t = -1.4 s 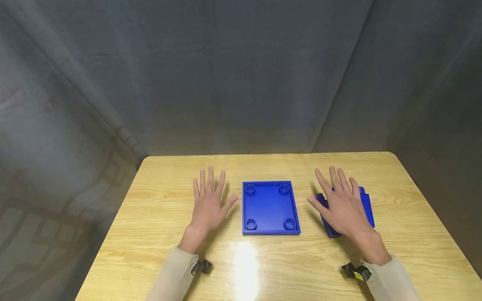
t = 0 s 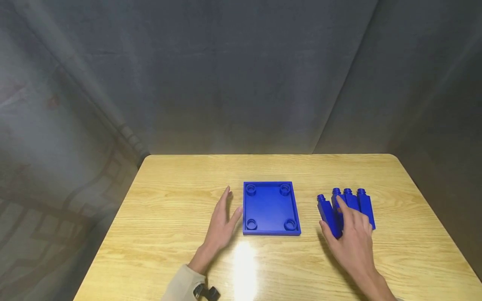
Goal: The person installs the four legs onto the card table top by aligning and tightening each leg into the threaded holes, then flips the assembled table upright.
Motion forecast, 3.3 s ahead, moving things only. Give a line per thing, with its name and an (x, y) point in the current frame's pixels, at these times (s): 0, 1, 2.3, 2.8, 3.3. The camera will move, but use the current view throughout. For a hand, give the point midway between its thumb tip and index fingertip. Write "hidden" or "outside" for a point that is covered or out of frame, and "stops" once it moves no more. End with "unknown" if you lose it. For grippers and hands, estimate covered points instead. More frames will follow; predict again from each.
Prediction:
left hand: (236, 198) (252, 212) (256, 217) stops
right hand: (334, 213) (332, 223) (334, 221) (342, 222) (335, 210)

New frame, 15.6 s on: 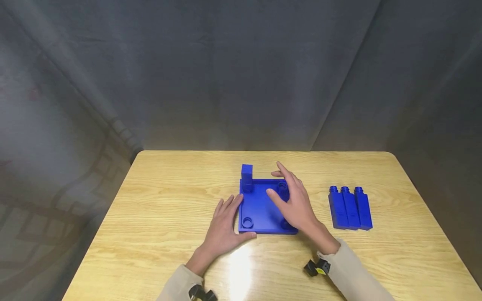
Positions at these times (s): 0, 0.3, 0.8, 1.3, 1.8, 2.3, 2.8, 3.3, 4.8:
right hand: (277, 178) (306, 191) (342, 209) (351, 209) (348, 210) (342, 210) (338, 211) (333, 213) (352, 214)

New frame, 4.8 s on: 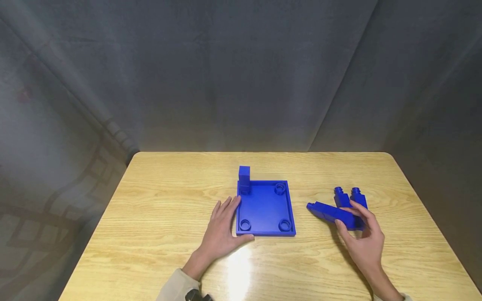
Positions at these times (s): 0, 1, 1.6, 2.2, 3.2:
blue table leg: (332, 215) (327, 210) (310, 191) (297, 181) (285, 178)
right hand: (351, 215) (338, 204) (317, 181) (302, 170) (288, 167)

